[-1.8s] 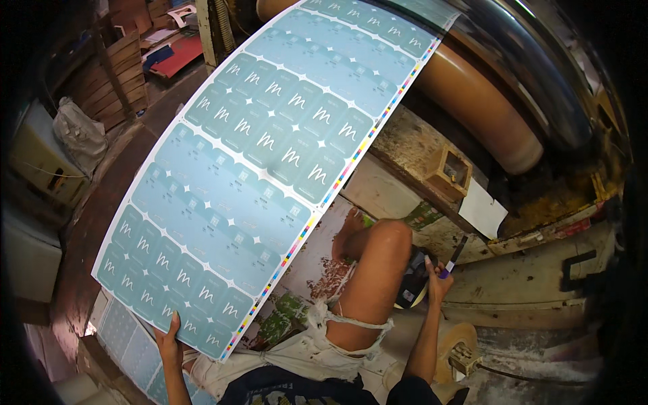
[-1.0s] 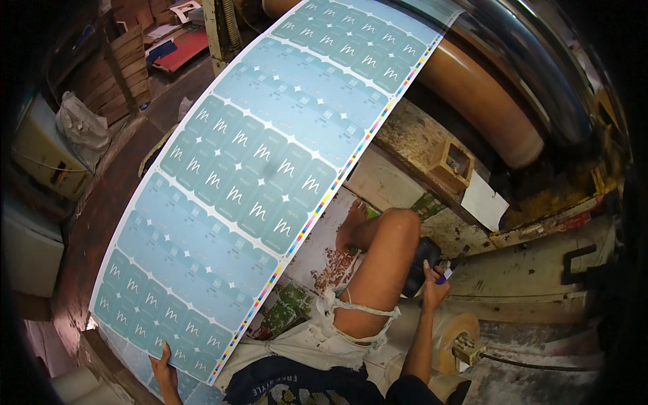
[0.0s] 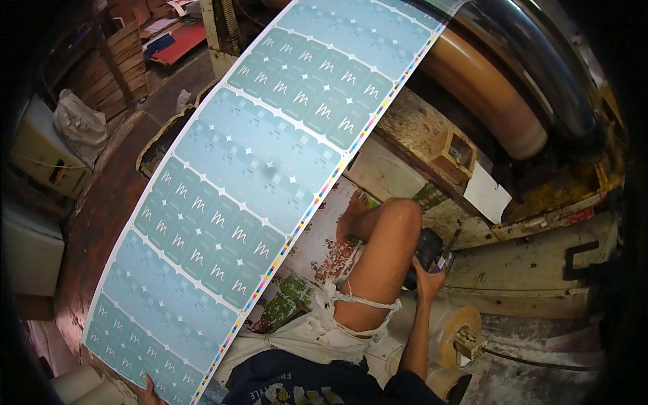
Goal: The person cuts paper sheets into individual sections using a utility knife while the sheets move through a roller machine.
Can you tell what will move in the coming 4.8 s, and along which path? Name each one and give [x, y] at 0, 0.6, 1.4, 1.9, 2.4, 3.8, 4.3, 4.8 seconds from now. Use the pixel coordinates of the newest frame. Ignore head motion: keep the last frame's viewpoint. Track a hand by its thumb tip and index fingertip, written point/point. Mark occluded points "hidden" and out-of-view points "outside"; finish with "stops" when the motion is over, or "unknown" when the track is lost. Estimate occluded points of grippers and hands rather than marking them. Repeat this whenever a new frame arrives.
purple utility knife: [441, 261] [374, 210] [368, 129] outside outside [293, 203] [262, 227] [233, 249]
teal and blue printed sheet: [196, 270] [196, 280] [189, 277] [140, 312] [108, 386] hidden hidden hidden
teal and blue printed sheet: [338, 59] [342, 68] [352, 51] [91, 401] hidden [130, 365] [135, 367] [144, 345]
teal and blue printed sheet: hidden hidden hidden hidden hidden [239, 107] [227, 143] [221, 177]
right hand: [414, 256]/[439, 259] [382, 205]/[373, 212] [389, 139]/[373, 115] outside outside [317, 234]/[306, 215] [284, 247]/[272, 228] [244, 267]/[255, 257]

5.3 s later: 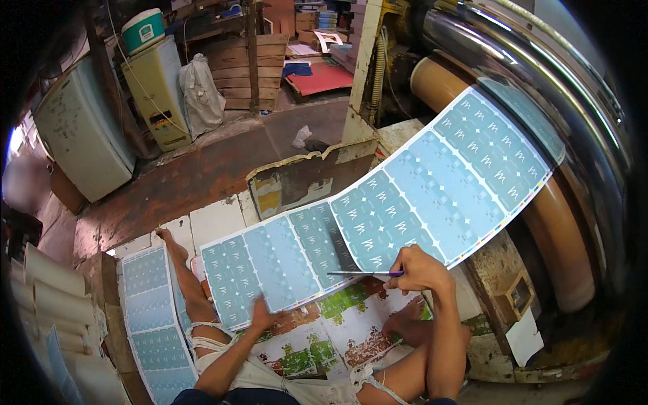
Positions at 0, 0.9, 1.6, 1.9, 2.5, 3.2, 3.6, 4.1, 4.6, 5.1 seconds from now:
purple utility knife: [373, 273] [475, 219] [518, 207] [503, 219] [495, 214] [477, 200] [471, 204] [438, 218] [408, 245] [377, 266]
teal and blue printed sheet: [440, 187] [399, 218] [358, 223] [339, 240] [325, 256] [294, 253] [307, 244] [302, 248] [301, 254] [301, 254]
teal and blue printed sheet: hidden hidden [496, 126] [491, 128] [491, 141] [483, 144] [486, 144] [483, 150] [469, 178] [455, 179]
left hand: [289, 316]/[267, 285] [313, 295]/[315, 286] [249, 306]/[246, 294] [230, 312]/[230, 302] [212, 326]/[212, 318] [200, 293]/[199, 289] [221, 279]/[205, 266] [245, 326]/[215, 283] [264, 319]/[236, 276] [353, 265]/[353, 264]
right hand: [389, 283]/[398, 284] [464, 220]/[455, 227] [523, 202]/[517, 203] [508, 213]/[502, 216] [503, 224]/[501, 200] [483, 217]/[485, 219] [477, 222]/[479, 226] [451, 239]/[463, 243] [423, 269]/[438, 269] [397, 286]/[409, 281]

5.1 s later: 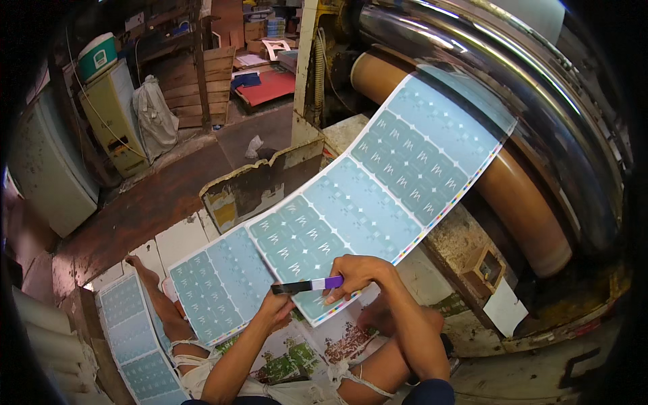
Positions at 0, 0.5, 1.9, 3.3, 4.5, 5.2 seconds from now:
purple utility knife: [312, 286] [364, 231] [418, 228] [365, 238] [348, 241] [452, 227]
teal and blue printed sheet: [380, 197] [304, 242] [276, 270] [259, 267] [188, 301] [188, 301]
teal and blue printed sheet: hidden hidden [391, 172] [370, 196] [323, 227] [313, 240]
left hand: [298, 283]/[300, 281] [236, 313]/[238, 308] [193, 343]/[192, 336] [217, 333]/[186, 305] [258, 300]/[259, 292] [225, 316]/[223, 306]
right hand: [329, 301]/[342, 294] [363, 242]/[369, 252] [427, 238]/[422, 213] [367, 255]/[377, 260] [345, 254]/[351, 263] [453, 226]/[449, 224]

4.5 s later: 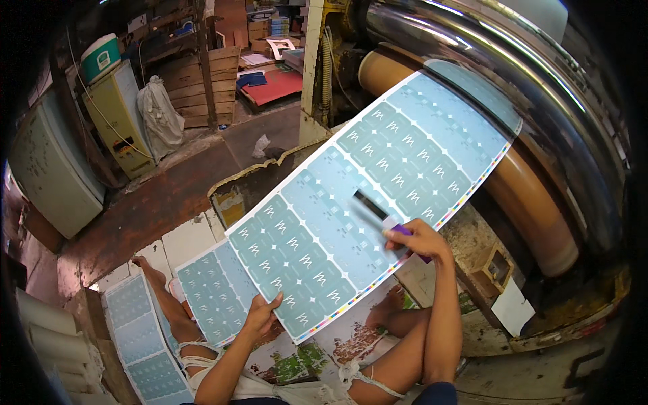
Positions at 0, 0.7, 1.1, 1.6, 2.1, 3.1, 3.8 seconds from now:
purple utility knife: [389, 221] [490, 204] [468, 211] [463, 204] [454, 197] [414, 202] [345, 269]
teal and blue printed sheet: [364, 202] [342, 226] [320, 246] [302, 267] [259, 284] [274, 260] [233, 285]
teal and blue printed sheet: hidden [460, 114] [452, 121] [451, 141] [443, 144] [431, 153] [403, 181]
left hand: [282, 295]/[282, 286] [241, 316]/[239, 304] [218, 329]/[217, 317] [196, 351]/[194, 339] [165, 349]/[164, 344] [235, 337]/[195, 313] [295, 260]/[329, 268]
right hand: [388, 234]/[392, 246] [492, 202]/[487, 202] [470, 204]/[465, 206] [478, 211]/[481, 184] [466, 216]/[460, 195] [414, 217]/[420, 224] [371, 282]/[377, 276]

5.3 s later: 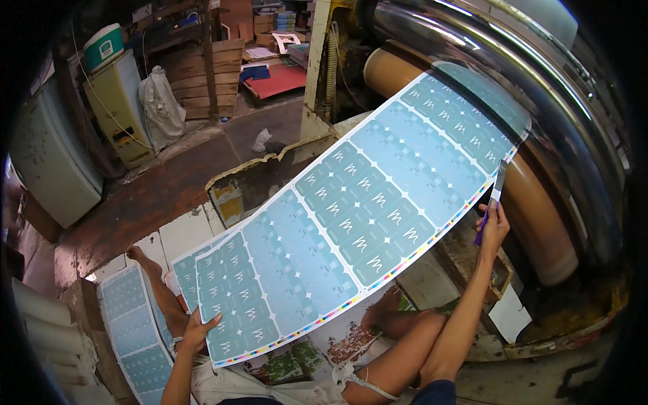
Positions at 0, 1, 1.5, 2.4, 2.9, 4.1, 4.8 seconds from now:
purple utility knife: [493, 202] [440, 219] [434, 212] [388, 203] [386, 211] [449, 177] [500, 190]
teal and blue printed sheet: [329, 233] [276, 265] [249, 269] [264, 255] [276, 258] [276, 258] hidden
teal and blue printed sheet: [461, 119] [439, 146] [425, 146] [416, 157] [414, 168] [388, 199] [459, 181]
left hand: [220, 317]/[215, 303] [167, 336]/[165, 326] [149, 332]/[145, 326] [195, 298]/[187, 291] [234, 330]/[197, 300] [254, 305]/[250, 295] [226, 320]/[224, 308]
right hand: [493, 201]/[492, 196] [458, 230]/[457, 206] [445, 225]/[437, 209] [400, 217]/[395, 208] [392, 223]/[396, 220] [451, 185]/[447, 182] [485, 194]/[492, 189]

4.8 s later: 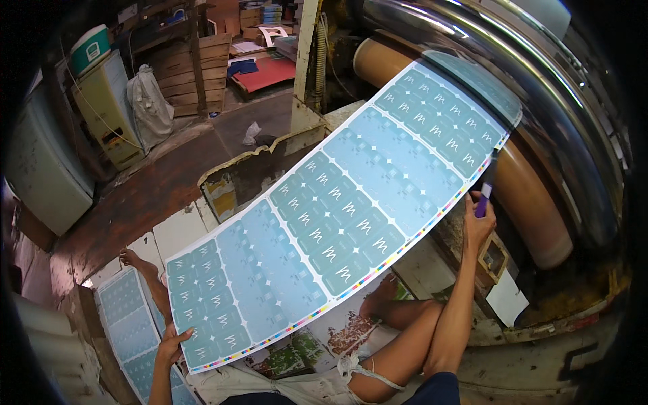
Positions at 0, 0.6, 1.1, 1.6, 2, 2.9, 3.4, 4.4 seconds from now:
purple utility knife: [486, 192] [446, 191] [404, 196] [368, 212] [315, 260] [354, 221] [484, 206] [477, 208]
teal and blue printed sheet: [302, 248] [273, 257] [204, 275] [176, 298] [164, 294] [164, 294] [164, 294] hidden
teal and blue printed sheet: [443, 113] [432, 134] [411, 141] [391, 160] [359, 184] [337, 201] [343, 198] [272, 263]
left hand: [193, 331]/[191, 318] [153, 348]/[148, 336] [160, 320]/[158, 311] [194, 319]/[165, 294] [205, 335]/[167, 309] [252, 291]/[252, 278] [234, 301]/[233, 288] [173, 339]/[171, 323]
right hand: [469, 197]/[477, 191] [456, 211]/[448, 189] [419, 216]/[409, 196] [374, 231]/[376, 222] [336, 271]/[338, 266] [360, 232]/[364, 240] [487, 202]/[481, 202] [458, 220]/[471, 204]

